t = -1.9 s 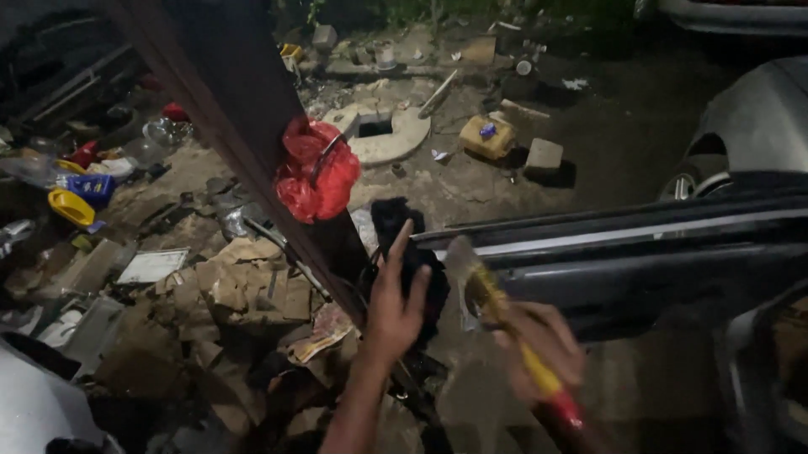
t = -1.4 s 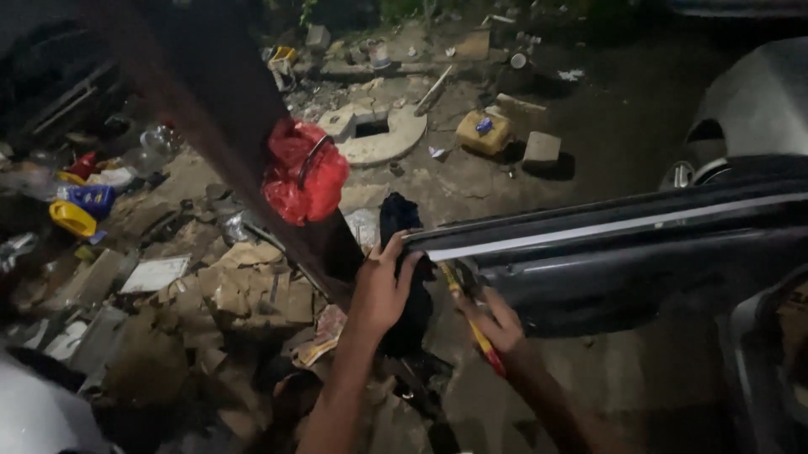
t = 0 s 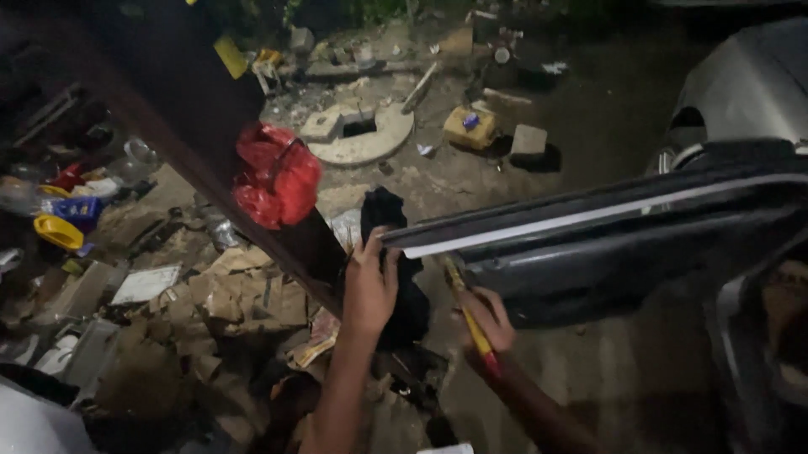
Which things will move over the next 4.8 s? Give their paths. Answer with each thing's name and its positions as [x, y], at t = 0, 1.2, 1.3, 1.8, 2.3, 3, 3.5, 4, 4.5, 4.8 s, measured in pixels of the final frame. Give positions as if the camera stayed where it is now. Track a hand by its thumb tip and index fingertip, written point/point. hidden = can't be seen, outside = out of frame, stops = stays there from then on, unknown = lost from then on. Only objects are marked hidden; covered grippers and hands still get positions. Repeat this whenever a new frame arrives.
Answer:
yellow paintbrush with red tip: [467, 309] [492, 281] [501, 275] [558, 267] [606, 261] [600, 258] [563, 266] [587, 247] [618, 278] [694, 276]
black cloth: [394, 271] [409, 262] [414, 263] [427, 280] [417, 290] [422, 296] [426, 285] [431, 289] [492, 306] [526, 296]
left hand: [394, 243]/[387, 221] [390, 239]/[394, 214] [393, 241]/[395, 217] [386, 243]/[395, 231] [378, 261]/[373, 244] [377, 258]/[365, 252] [387, 253]/[380, 240] [395, 245]/[389, 232] [481, 292]/[483, 267] [521, 282]/[517, 246]
right hand: [459, 314]/[470, 289] [489, 291]/[485, 274] [504, 289]/[499, 272] [551, 270]/[556, 265] [599, 262]/[602, 252] [591, 261]/[590, 249] [555, 270]/[553, 261] [590, 243]/[589, 248] [622, 289]/[623, 279] [676, 282]/[700, 272]

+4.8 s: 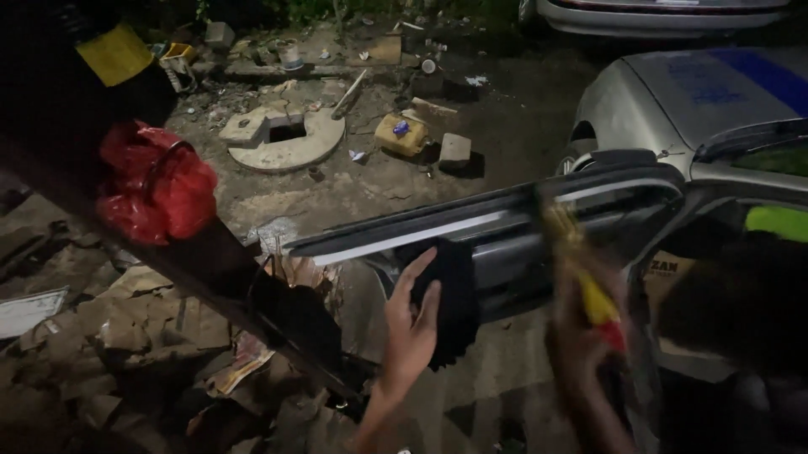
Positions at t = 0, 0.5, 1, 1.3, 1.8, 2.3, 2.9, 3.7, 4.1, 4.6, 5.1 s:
yellow paintbrush with red tip: [581, 271] [617, 267] [673, 229] [676, 232] [666, 229] [727, 223] [700, 229] [723, 204] [732, 209] [716, 241] [627, 282]
black cloth: [442, 300] [511, 285] [535, 276] [533, 272] [536, 274] [603, 262] [584, 225] [599, 230] [600, 249] [622, 271] [640, 301]
left hand: [436, 287]/[431, 252] [485, 232]/[484, 237] [499, 210]/[505, 237] [505, 202]/[500, 227] [499, 204]/[503, 227] [596, 232]/[590, 186] [569, 225]/[572, 205] [595, 222]/[585, 204] [589, 224]/[586, 206] [611, 264]/[588, 259] [620, 263]/[625, 275]
right hand: [568, 278]/[585, 267] [596, 270]/[608, 260] [661, 241]/[670, 227] [665, 244]/[670, 235] [655, 240]/[667, 235] [711, 228]/[724, 215] [692, 240]/[690, 225] [706, 211]/[714, 197] [719, 213]/[729, 197] [713, 249]/[722, 235] [644, 301]/[650, 275]

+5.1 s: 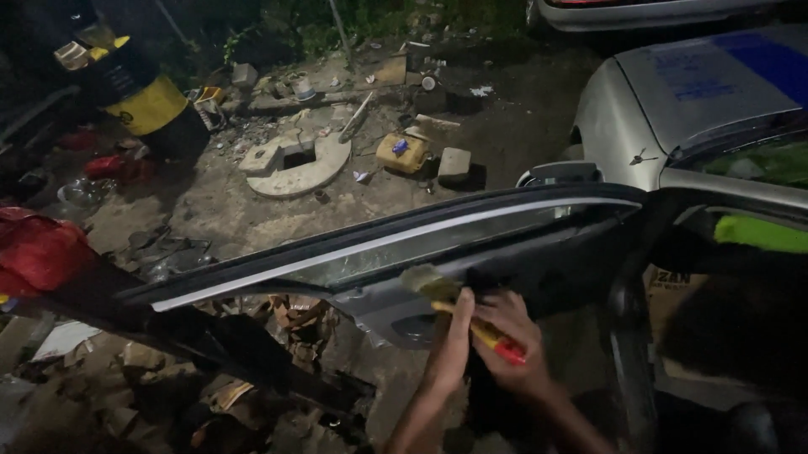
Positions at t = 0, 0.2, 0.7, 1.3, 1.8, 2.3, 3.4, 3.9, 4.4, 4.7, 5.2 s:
yellow paintbrush with red tip: [465, 315] [447, 316] [392, 280] [370, 281] [377, 281] [395, 276] [331, 324] [244, 346] [332, 327] [425, 298] [538, 249]
black cloth: [486, 334] [477, 327] [476, 325] [487, 237] [506, 231] [532, 224] [349, 258] [258, 281] [365, 262] [442, 240] [541, 218]
left hand: [464, 295]/[480, 306] [451, 292]/[456, 302] [384, 291]/[399, 268] [376, 297]/[371, 245] [378, 301]/[375, 244] [390, 279]/[397, 243] [345, 325]/[330, 297] [248, 350]/[232, 318] [334, 329]/[334, 292] [426, 302]/[422, 274] [544, 253]/[528, 226]
right hand: [474, 336]/[472, 310] [463, 355]/[493, 292] [494, 282]/[516, 285] [484, 237]/[480, 242] [499, 225]/[495, 219] [526, 223]/[523, 234] [362, 289]/[319, 273] [278, 315]/[219, 297] [350, 292]/[345, 281] [437, 260]/[427, 255] [540, 240]/[539, 226]

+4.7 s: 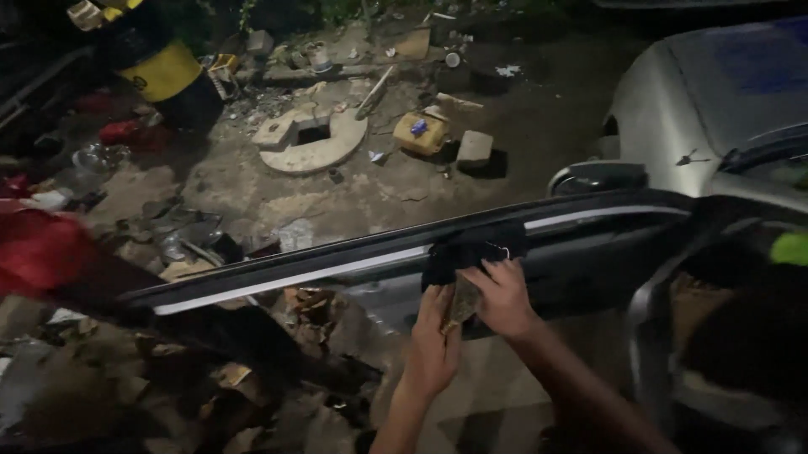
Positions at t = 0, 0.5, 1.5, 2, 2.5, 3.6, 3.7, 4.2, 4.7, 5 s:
yellow paintbrush with red tip: [452, 315] [583, 270] [594, 258] [554, 275] [505, 290] [351, 335] [340, 341] [313, 355] [297, 348] [340, 340]
black cloth: [475, 252] [581, 228] [593, 194] [567, 203] [521, 219] [424, 272] [427, 273] [383, 283] [329, 281] [371, 264]
left hand: [454, 322]/[449, 287] [590, 275]/[573, 242] [610, 263]/[582, 230] [570, 274]/[540, 246] [519, 292]/[487, 266] [361, 335]/[354, 289] [349, 341]/[345, 292] [325, 348]/[321, 298] [312, 344]/[309, 305] [345, 346]/[346, 300]
right hand: [468, 274]/[457, 267] [577, 252]/[577, 237] [593, 224]/[591, 201] [579, 212]/[576, 201] [536, 229]/[531, 212] [451, 258]/[461, 244] [452, 253]/[456, 242] [395, 266]/[396, 251] [339, 278]/[335, 263] [370, 294]/[372, 273]

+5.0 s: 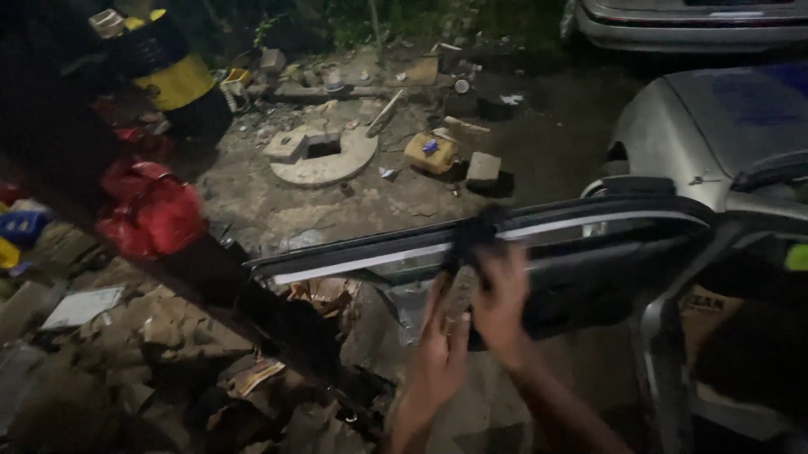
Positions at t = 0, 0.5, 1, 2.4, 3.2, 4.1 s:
yellow paintbrush with red tip: [452, 313] [467, 314] [487, 311] [542, 331] [417, 300] [428, 292]
black cloth: [475, 245] [492, 250] [502, 248] [603, 251] [482, 254] [499, 239]
left hand: [462, 316]/[452, 277] [483, 314]/[465, 280] [500, 312]/[474, 282] [551, 332]/[540, 294] [421, 306]/[421, 275] [431, 305]/[428, 263]
right hand: [473, 273]/[475, 253] [490, 279]/[488, 265] [515, 280]/[513, 274] [614, 259]/[620, 230] [490, 284]/[492, 262] [497, 254]/[514, 239]

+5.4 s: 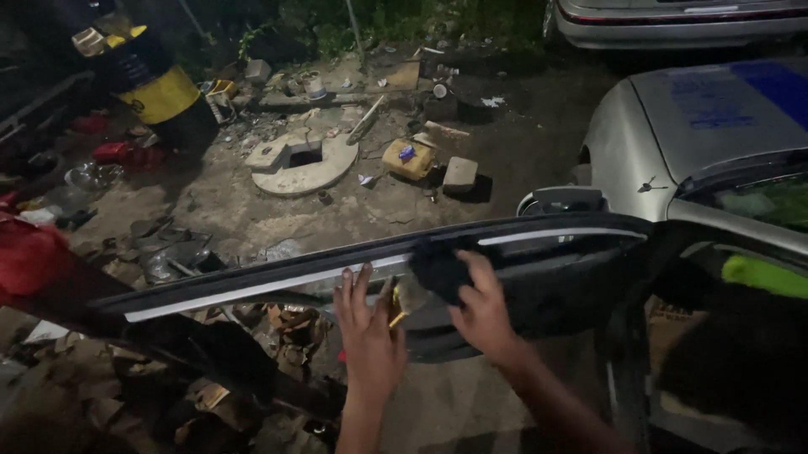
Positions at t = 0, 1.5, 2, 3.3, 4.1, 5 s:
yellow paintbrush with red tip: [394, 313] [289, 376] [234, 383] [241, 374] [343, 338] [411, 310]
black cloth: [444, 267] [368, 286] [304, 300] [383, 292] [408, 283] [442, 267]
left hand: [388, 318]/[395, 296] [302, 367]/[293, 336] [243, 372]/[247, 341] [252, 372]/[248, 335] [347, 332]/[348, 311] [412, 315]/[404, 284]
right hand: [448, 299]/[453, 294] [358, 307]/[373, 306] [303, 329]/[299, 307] [395, 294]/[419, 273] [411, 297]/[424, 267] [436, 302]/[445, 293]

